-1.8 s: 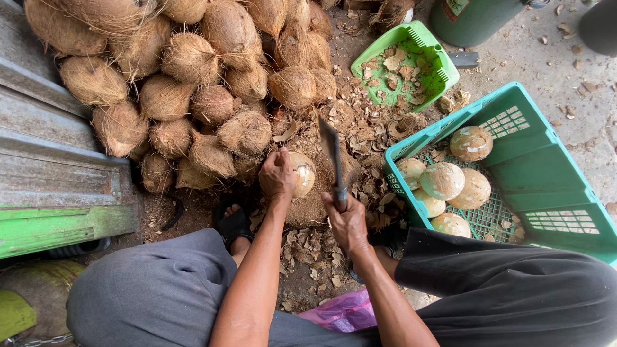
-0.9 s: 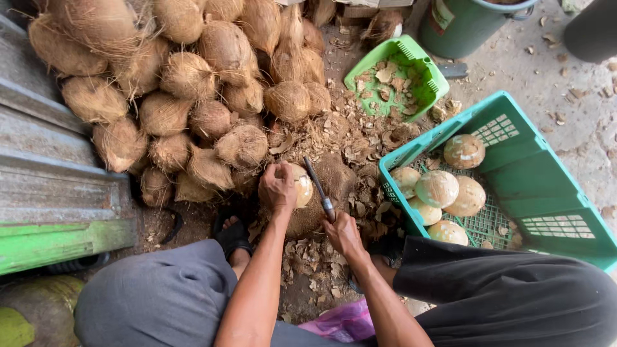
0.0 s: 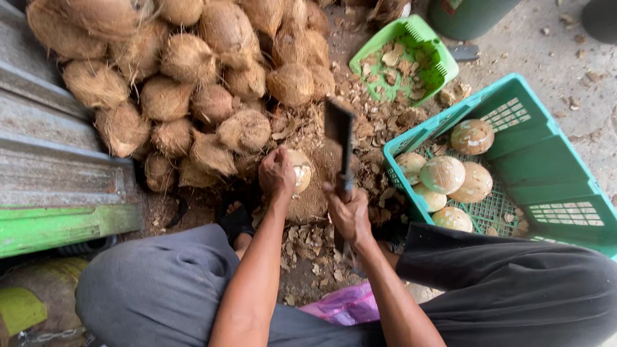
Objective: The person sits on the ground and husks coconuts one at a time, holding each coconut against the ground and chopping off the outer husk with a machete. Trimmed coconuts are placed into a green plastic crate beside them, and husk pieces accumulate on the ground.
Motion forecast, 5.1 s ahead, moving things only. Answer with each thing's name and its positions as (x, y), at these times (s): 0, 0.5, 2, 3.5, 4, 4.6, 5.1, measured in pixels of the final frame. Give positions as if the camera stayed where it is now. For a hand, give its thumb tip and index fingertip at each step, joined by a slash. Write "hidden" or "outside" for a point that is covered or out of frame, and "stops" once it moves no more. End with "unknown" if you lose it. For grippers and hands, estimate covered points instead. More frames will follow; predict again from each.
machete: (345, 179) (335, 190) (329, 191) (322, 196) (335, 190) (336, 178) (324, 191)
right hand: (326, 195)/(336, 211) (321, 196)/(327, 213) (320, 203)/(330, 215) (323, 207)/(325, 218) (327, 205)/(337, 214) (323, 194)/(331, 203) (315, 205)/(324, 216)

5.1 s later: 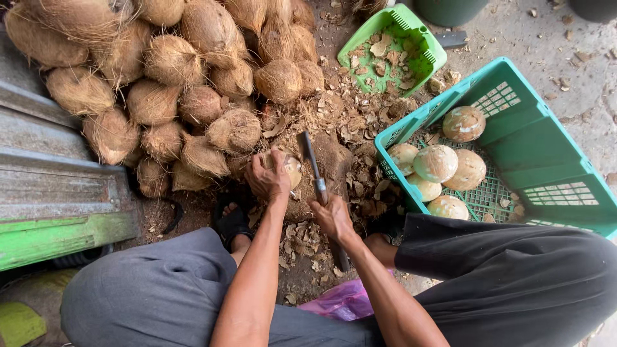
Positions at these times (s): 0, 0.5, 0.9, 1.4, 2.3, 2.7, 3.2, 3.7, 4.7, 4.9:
machete: (320, 184) (324, 188) (342, 154) (329, 180) (322, 179) (311, 182) (330, 178) (327, 172) (330, 174) (323, 183)
left hand: (275, 148)/(267, 159) (278, 150)/(266, 160) (288, 148)/(272, 149) (278, 141)/(278, 146) (273, 148)/(275, 152) (276, 149)/(275, 153) (277, 151)/(277, 152) (277, 150)/(277, 152) (277, 149)/(276, 147) (277, 147)/(277, 146)
right hand: (312, 199)/(322, 209) (317, 204)/(325, 210) (333, 178)/(340, 170) (320, 195)/(331, 208) (314, 193)/(326, 206) (309, 194)/(321, 204) (322, 194)/(335, 205) (319, 190)/(327, 201) (318, 189)/(328, 202) (312, 197)/(323, 207)

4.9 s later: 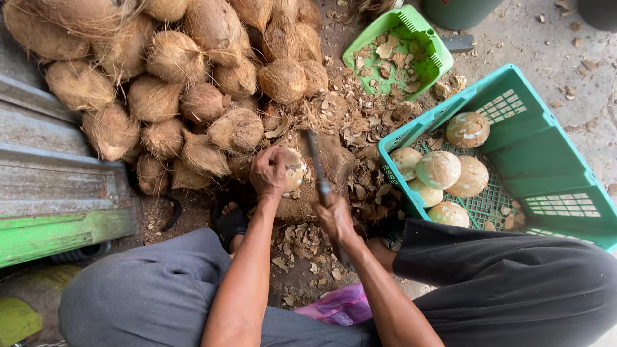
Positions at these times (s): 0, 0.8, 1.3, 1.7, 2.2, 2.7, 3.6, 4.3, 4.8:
machete: (323, 186) (322, 181) (323, 186) (321, 187) (330, 183) (327, 180) (322, 188) (322, 190) (334, 176)
left hand: (278, 148)/(277, 147) (288, 147)/(269, 141) (284, 148)/(270, 155) (288, 155)/(274, 158) (284, 148)/(271, 149) (292, 148)/(280, 140) (284, 159)/(277, 152) (287, 157)/(275, 155) (269, 153)/(272, 159)
right hand: (312, 200)/(323, 209) (315, 201)/(325, 212) (321, 203)/(325, 214) (321, 202)/(325, 215) (325, 202)/(343, 206) (317, 198)/(332, 209) (314, 207)/(324, 219) (316, 212)/(328, 219) (322, 192)/(332, 205)

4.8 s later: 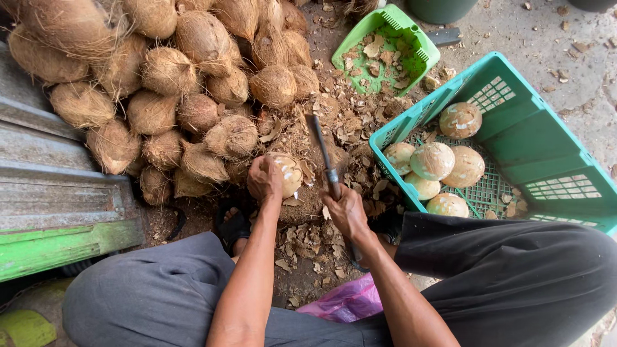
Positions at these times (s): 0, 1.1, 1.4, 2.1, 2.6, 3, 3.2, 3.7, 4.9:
machete: (332, 175) (328, 186) (327, 178) (323, 186) (330, 188) (334, 177) (328, 189) (324, 189) (324, 180)
left hand: (267, 158)/(271, 164) (279, 155)/(278, 160) (284, 154)/(278, 162) (276, 153)/(275, 165) (275, 154)/(280, 158) (278, 157)/(278, 164) stops
right hand: (321, 192)/(332, 204) (326, 204)/(342, 210) (320, 195)/(332, 207) (325, 200)/(332, 212) (324, 209)/(343, 215) (323, 196)/(334, 209) (323, 210)/(334, 217) (330, 210)/(333, 214) (320, 207)/(330, 214)

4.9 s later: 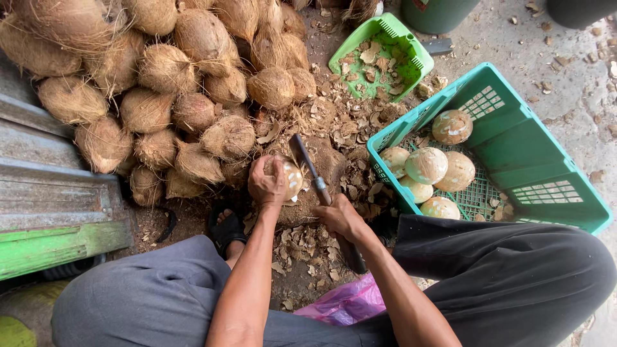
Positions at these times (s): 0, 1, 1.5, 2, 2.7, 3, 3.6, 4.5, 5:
machete: (319, 183) (318, 195) (321, 190) (329, 176) (345, 164) (320, 164) (362, 143) (322, 191) (317, 189)
partly trimmed coconut: (281, 177) (281, 180) (282, 179) (281, 177) (276, 181) (272, 174) (272, 168) (285, 176) (285, 176)
left hand: (276, 157)/(272, 157) (272, 160)/(268, 162) (270, 159)/(268, 165) (272, 160)/(262, 169) (279, 165)/(256, 170) (295, 172)/(252, 163) (268, 145)/(255, 144) (269, 159)/(278, 166) (275, 161)/(273, 160)
right hand: (315, 210)/(325, 217) (316, 217)/(325, 226) (316, 213)/(331, 225) (318, 197)/(325, 207) (339, 176)/(341, 189) (316, 187)/(322, 185) (346, 169)/(353, 167) (314, 203)/(322, 215) (308, 205)/(323, 217)

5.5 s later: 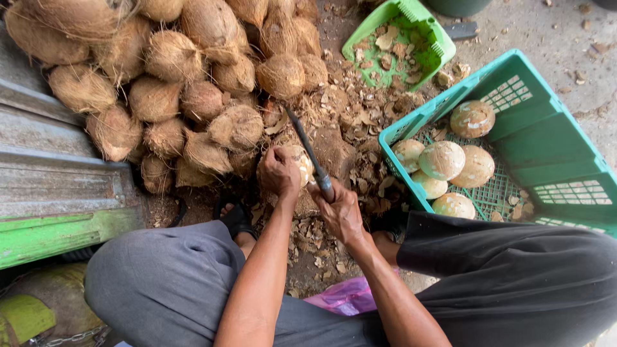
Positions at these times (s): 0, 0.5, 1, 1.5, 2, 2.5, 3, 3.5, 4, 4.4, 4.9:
machete: (322, 179) (322, 186) (338, 172) (331, 180) (338, 171) (326, 184) (325, 184) (324, 187) (320, 186) (331, 186) (335, 176)
right hand: (316, 192)/(323, 201) (321, 194)/(330, 203) (326, 185)/(341, 201) (321, 190)/(331, 205) (327, 187)/(337, 202) (325, 202)/(331, 210) (323, 204)/(330, 212) (323, 201)/(330, 212) (320, 201)/(325, 211) (330, 203)/(339, 210) (325, 190)/(340, 203)

